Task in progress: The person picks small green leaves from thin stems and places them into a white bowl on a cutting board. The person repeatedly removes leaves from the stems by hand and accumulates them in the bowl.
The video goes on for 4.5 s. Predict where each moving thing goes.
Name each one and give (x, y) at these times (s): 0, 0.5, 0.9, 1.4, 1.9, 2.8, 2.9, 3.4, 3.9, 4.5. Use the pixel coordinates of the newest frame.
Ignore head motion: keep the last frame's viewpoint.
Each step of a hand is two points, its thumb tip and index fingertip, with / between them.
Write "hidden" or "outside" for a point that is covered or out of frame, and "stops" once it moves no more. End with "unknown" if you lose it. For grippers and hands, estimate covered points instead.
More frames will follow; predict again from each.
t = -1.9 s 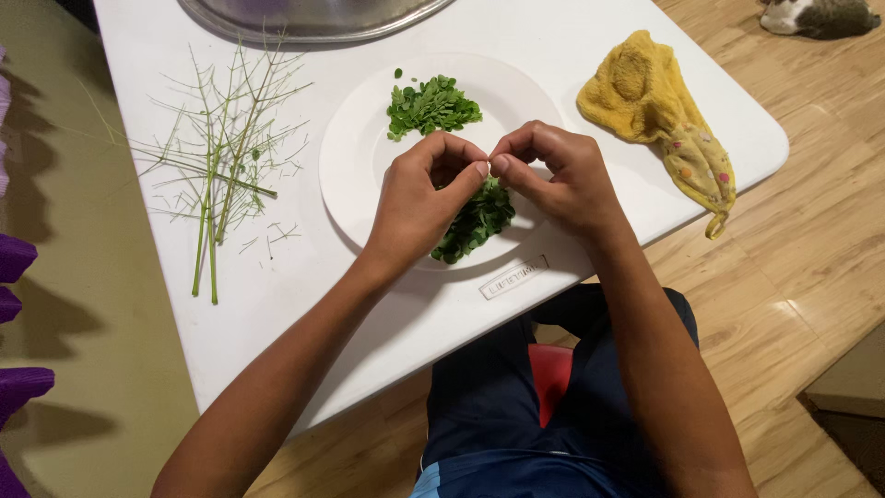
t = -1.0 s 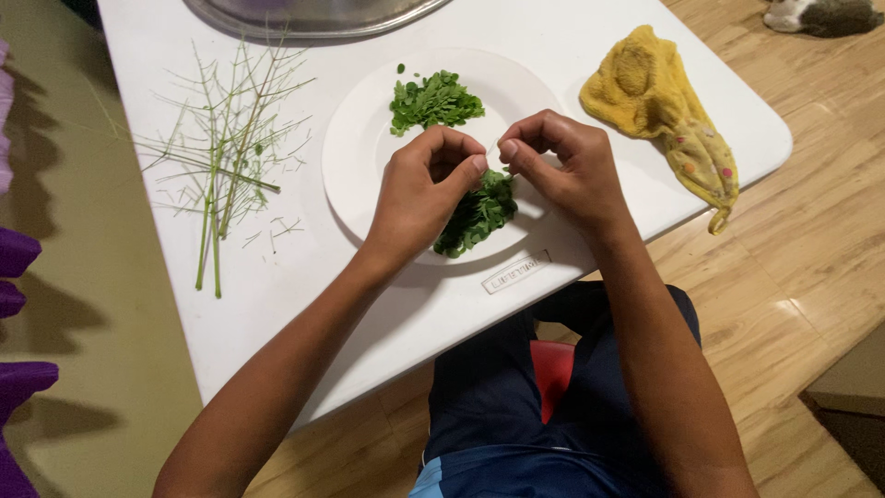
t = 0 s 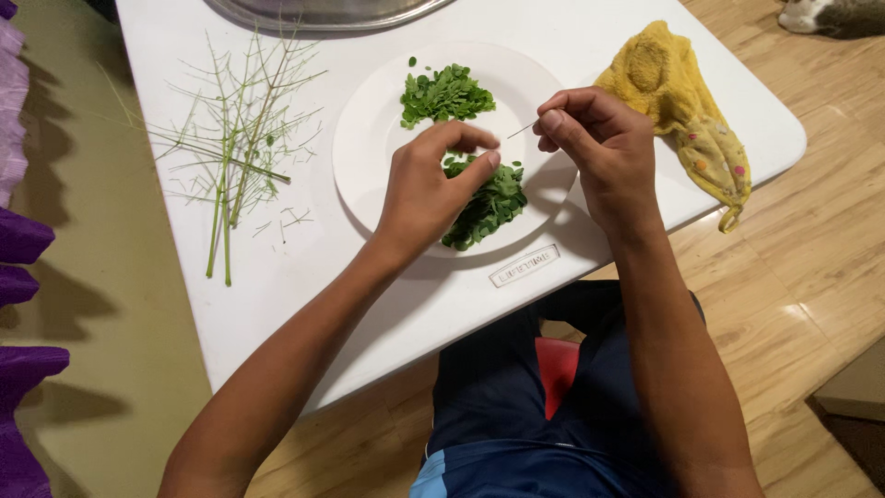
thin green sprig: (524, 129) (505, 151) hidden hidden hidden hidden hidden hidden hidden hidden
small leafy sprig: hidden hidden hidden hidden (487, 114) (456, 140) (458, 142) (466, 143) (463, 145) (470, 149)
left hand: (496, 158)/(491, 145) (496, 161)/(491, 157) (314, 124)/(313, 126) (351, 163)/(379, 136) (352, 180)/(378, 129) (466, 149)/(461, 131) (462, 146)/(460, 138) (454, 147)/(451, 143) (456, 148)/(453, 141) (468, 165)/(457, 142)
right hand: (548, 118)/(544, 111) (521, 159)/(516, 145) (506, 188)/(501, 160) (497, 97)/(508, 96) (496, 104)/(502, 104) (469, 134)/(468, 138) (469, 136)/(468, 140) (481, 133)/(482, 139) (474, 149)/(474, 147) (479, 148)/(481, 145)

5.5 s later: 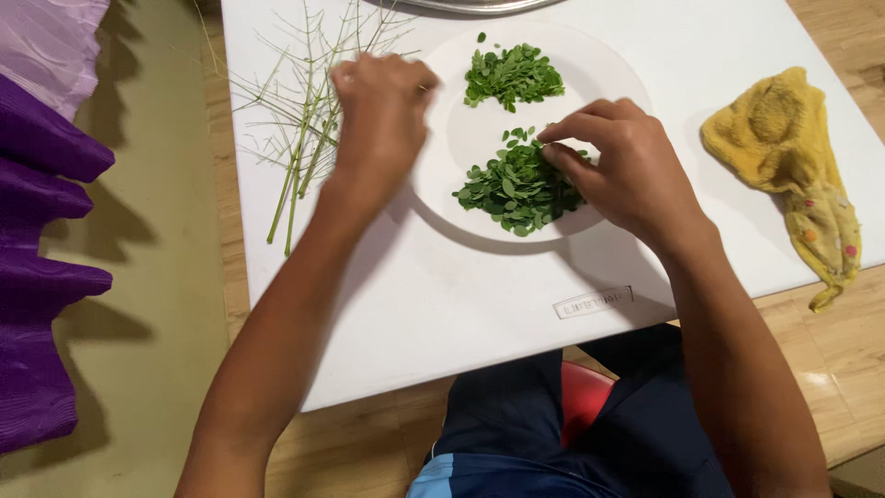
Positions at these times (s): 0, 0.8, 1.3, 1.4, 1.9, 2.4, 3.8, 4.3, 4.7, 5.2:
pile of dark green leaves: (521, 187) (521, 187) (548, 169) (550, 172) (536, 183) stops
branched leafy sprig: hidden hidden hidden hidden hidden (545, 75) (553, 59) (562, 63) (590, 46) (517, 105)
left hand: (425, 96)/(436, 87) (513, 214)/(492, 133) (503, 158)/(523, 140) (489, 152)/(518, 142) (481, 172)/(521, 165) (439, 149)/(475, 135) (447, 155)/(466, 147) (449, 159)/(470, 150) (464, 151)/(475, 130) (534, 139)/(520, 90)
right hand: (546, 152)/(543, 136) (596, 142)/(581, 113) (584, 164)/(564, 130) (598, 152)/(576, 120) (615, 71)/(597, 58) (560, 72)/(554, 65) (582, 56)/(584, 50) (591, 25)/(597, 12) (613, 4)/outside (537, 98)/(541, 76)

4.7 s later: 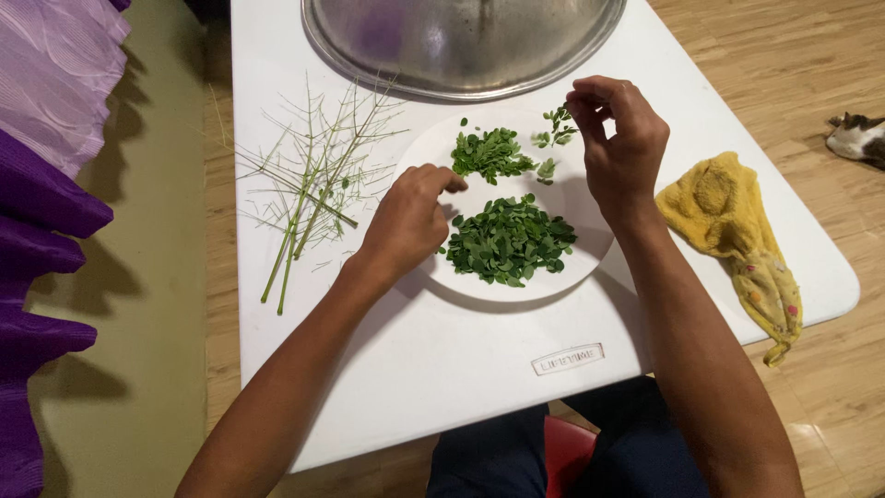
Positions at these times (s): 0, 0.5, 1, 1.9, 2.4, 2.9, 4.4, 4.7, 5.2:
branched leafy sprig: (556, 126) (497, 175) (501, 196) (496, 211) (506, 205) (513, 206) (522, 207) (512, 202) (508, 204)
left hand: (452, 209)/(461, 191) (512, 202)/(499, 162) (503, 201)/(507, 190) (500, 187)/(504, 189) (506, 193)/(505, 185) (512, 194)/(510, 187) (515, 205)/(511, 197) (504, 195)/(503, 194) (501, 200)/(499, 174)
right hand: (572, 95)/(579, 86) (513, 170)/(515, 154) (516, 198)/(516, 180) (513, 192)/(512, 180) (517, 196)/(518, 187) (523, 198)/(520, 188) (541, 183)/(540, 188) (542, 187)/(535, 192) (514, 196)/(517, 193)

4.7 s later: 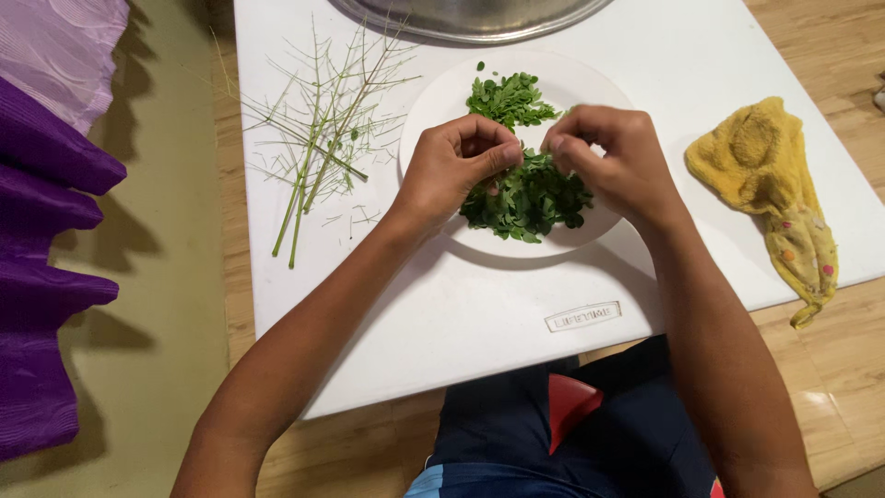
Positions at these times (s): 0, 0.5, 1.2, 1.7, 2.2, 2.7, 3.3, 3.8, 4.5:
branched leafy sprig: (523, 158) (518, 159) (526, 153) (535, 144) (545, 137) (552, 122) (534, 143) (523, 141) hidden
left hand: (514, 149)/(513, 149) (512, 154)/(510, 128) (516, 148)/(517, 137) (521, 163)/(519, 153) (527, 156)/(521, 145) (528, 156)/(521, 130) (515, 163)/(513, 158) (505, 158)/(504, 150) (368, 112)/(364, 114)
right hand: (555, 142)/(549, 148) (525, 149)/(528, 147) (534, 143)/(541, 149) (545, 132)/(549, 136) (552, 133)/(551, 138) (559, 122)/(562, 124) (558, 120)/(550, 121) (543, 155)/(540, 128) (552, 129)/(551, 123)

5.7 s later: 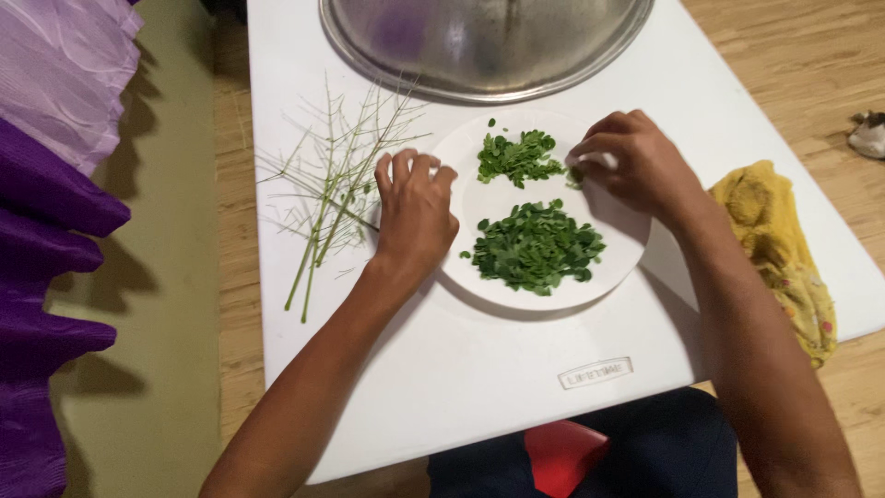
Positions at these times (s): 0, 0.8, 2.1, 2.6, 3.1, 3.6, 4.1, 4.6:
tiny leafy sprig: (574, 176) (534, 180) (518, 196) (520, 196) hidden hidden hidden hidden
left hand: (430, 206)/(447, 175) (502, 197)/(489, 171) (508, 194)/(504, 187) (514, 203)/(511, 195) (402, 183)/(432, 155) (332, 172)/(339, 135) (414, 216)/(437, 215) (434, 205)/(446, 193)
right hand: (578, 168)/(573, 158) (549, 175)/(559, 158) (529, 202)/(529, 193) (525, 206)/(528, 195) (560, 160)/(566, 156) (472, 108)/(461, 103) (600, 146)/(579, 135) (516, 178)/(511, 166)

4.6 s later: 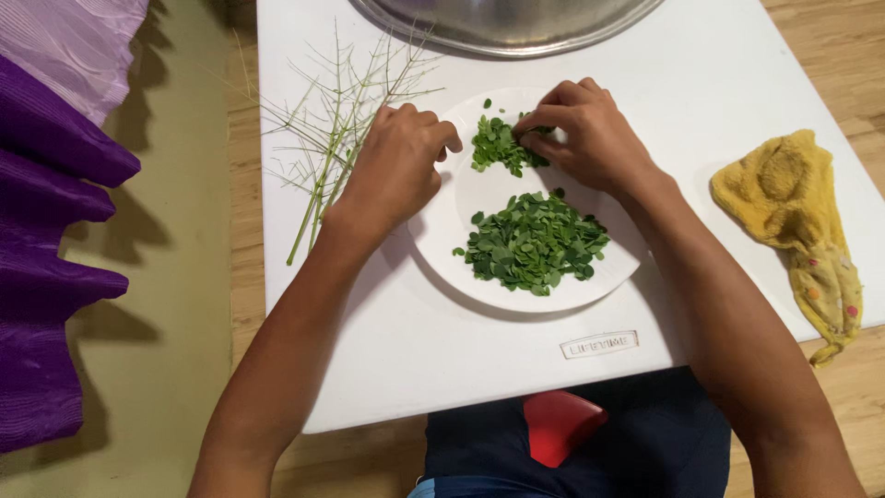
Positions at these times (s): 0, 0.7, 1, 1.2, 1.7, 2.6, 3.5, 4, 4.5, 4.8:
light green leafy sprig: (527, 140) (529, 150) (537, 156) (537, 158) (548, 156) (537, 153) (518, 172) (538, 174) (548, 170) (548, 169)
left hand: (438, 167)/(452, 154) (489, 177)/(489, 143) (508, 169)/(506, 158) (504, 171)/(504, 166) (513, 167)/(511, 165) (509, 164)/(504, 158) (517, 177)/(505, 150) (529, 178)/(523, 162) (549, 178)/(533, 171) (543, 173)/(534, 166)
right hand: (525, 143)/(521, 130) (530, 146)/(527, 139) (526, 161)/(524, 152) (550, 136)/(547, 126) (528, 164)/(530, 158) (541, 150)/(542, 148) (530, 178)/(525, 171) (547, 182)/(541, 169) (548, 181)/(548, 170) (557, 175)/(554, 167)

